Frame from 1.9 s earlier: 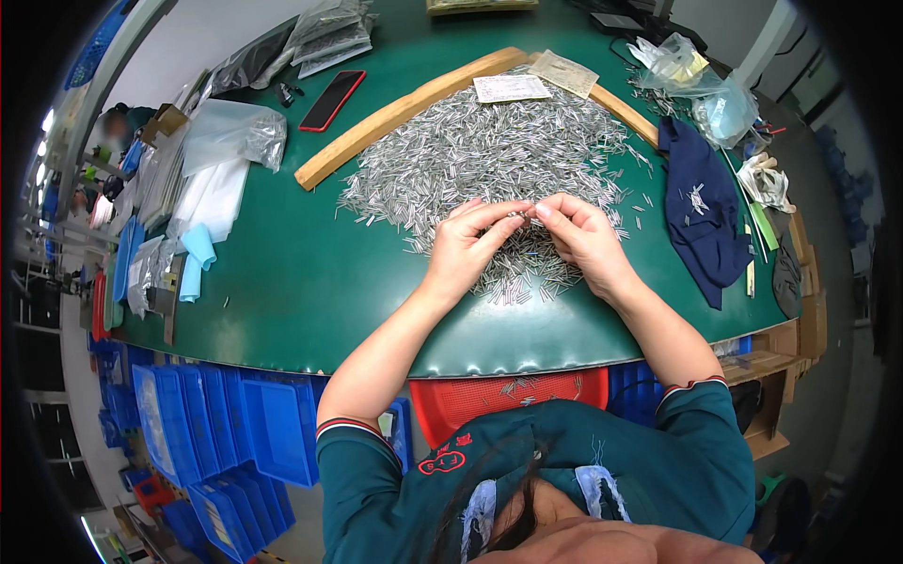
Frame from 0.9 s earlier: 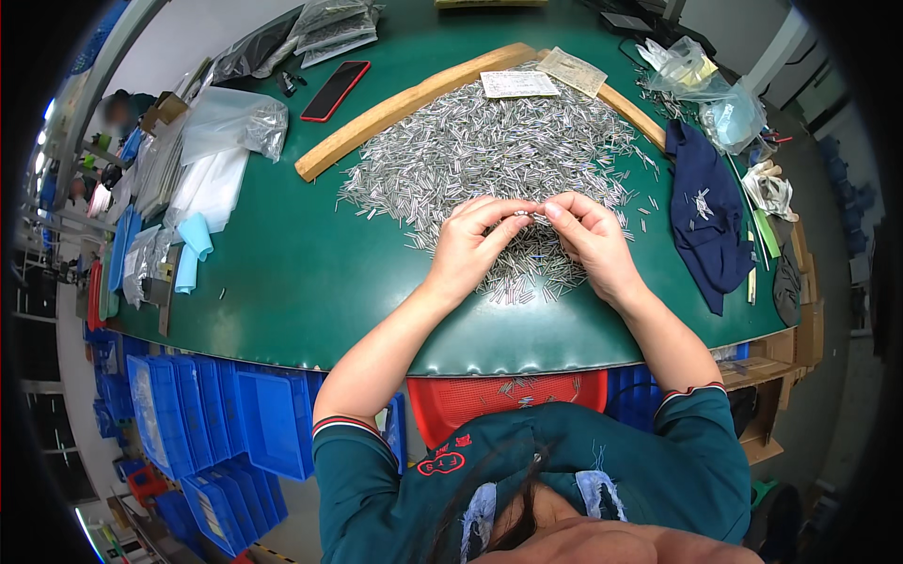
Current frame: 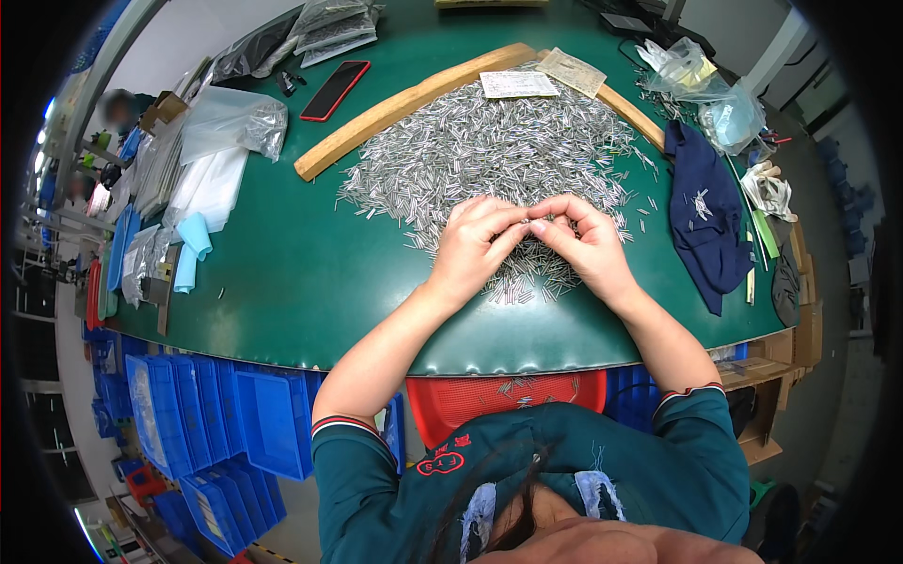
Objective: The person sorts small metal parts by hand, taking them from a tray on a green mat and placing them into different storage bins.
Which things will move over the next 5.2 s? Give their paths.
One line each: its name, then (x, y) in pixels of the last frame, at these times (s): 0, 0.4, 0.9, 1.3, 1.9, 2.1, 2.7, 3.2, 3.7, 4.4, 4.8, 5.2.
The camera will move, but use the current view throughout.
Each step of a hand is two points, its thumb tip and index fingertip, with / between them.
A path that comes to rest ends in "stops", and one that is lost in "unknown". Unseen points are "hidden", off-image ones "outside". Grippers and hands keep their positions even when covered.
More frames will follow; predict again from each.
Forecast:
left hand: (523, 228)/(525, 214) (523, 230)/(524, 220) (516, 227)/(521, 217) (514, 218)/(520, 206) (522, 225)/(533, 206) (526, 227)/(538, 205) (530, 239)/(538, 199) (514, 250)/(510, 233) (515, 221)/(515, 211) (522, 219)/(530, 203) (521, 226)/(531, 206) (530, 234)/(533, 201)
right hand: (538, 228)/(533, 217) (535, 224)/(534, 217) (696, 163)/(684, 157) (555, 193)/(545, 203) (537, 217)/(526, 222) (538, 218)/(529, 224) (540, 214)/(532, 228) (569, 185)/(562, 200) (552, 200)/(542, 212) (542, 213)/(531, 220) (536, 218)/(530, 227) (551, 200)/(541, 212)

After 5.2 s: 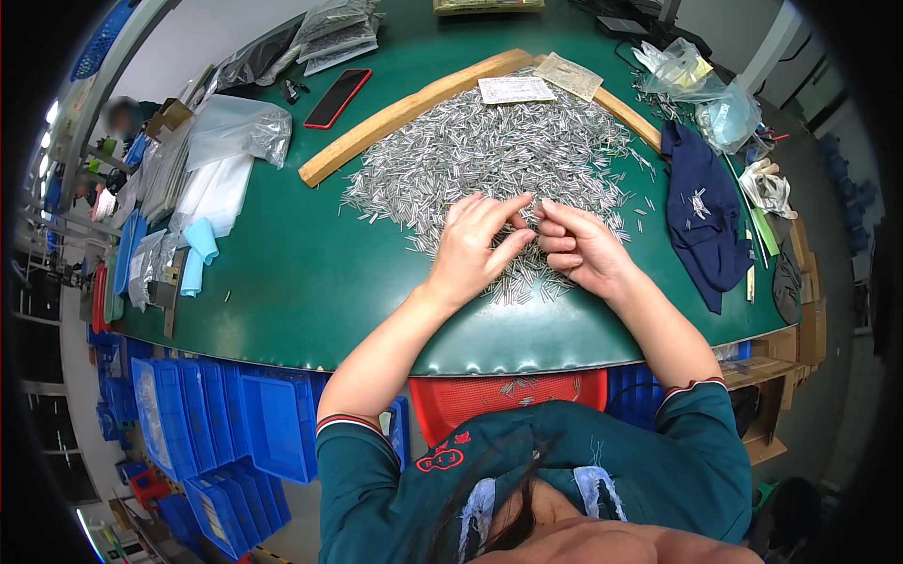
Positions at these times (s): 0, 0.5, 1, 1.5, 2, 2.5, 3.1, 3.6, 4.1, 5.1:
small bunch of metal pins: hidden hidden (525, 213) (524, 214) (524, 213) (508, 203) (512, 213) (522, 218) (526, 220) (520, 231)
left hand: (528, 236)/(531, 203) (517, 246)/(517, 233) (515, 220)/(521, 208) (515, 213)/(529, 207) (514, 210)/(528, 208) (497, 207)/(508, 200) (502, 216)/(512, 207) (515, 220)/(522, 211) (521, 230)/(525, 220) (516, 235)/(518, 227)
right hand: (548, 202)/(539, 214) (570, 183)/(551, 199) (541, 211)/(533, 220) (537, 218)/(526, 230) (536, 219)/(523, 230) (551, 197)/(545, 205) (594, 164)/(578, 170) (530, 216)/(527, 221) (536, 217)/(528, 214) (704, 142)/(695, 149)

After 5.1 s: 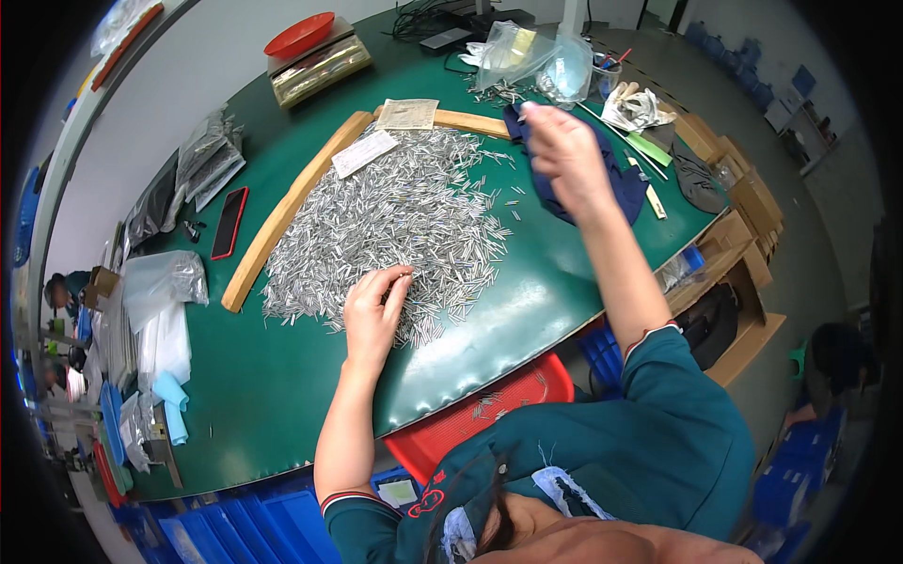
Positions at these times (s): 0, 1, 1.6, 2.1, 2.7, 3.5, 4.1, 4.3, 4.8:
left hand: (408, 280)/(408, 272) (402, 276)/(400, 270) (398, 267)/(397, 250) (404, 270)/(404, 251) (412, 275)/(408, 251) (399, 267)/(398, 259) (402, 268)/(403, 251) (404, 268)/(406, 247) (408, 270)/(411, 246)
right hand: (529, 109)/(526, 119) (480, 102)/(466, 110) (409, 253)/(408, 262) (411, 257)/(413, 267) (413, 258)/(416, 270) (416, 248)/(415, 260) (414, 255)/(411, 263) stops

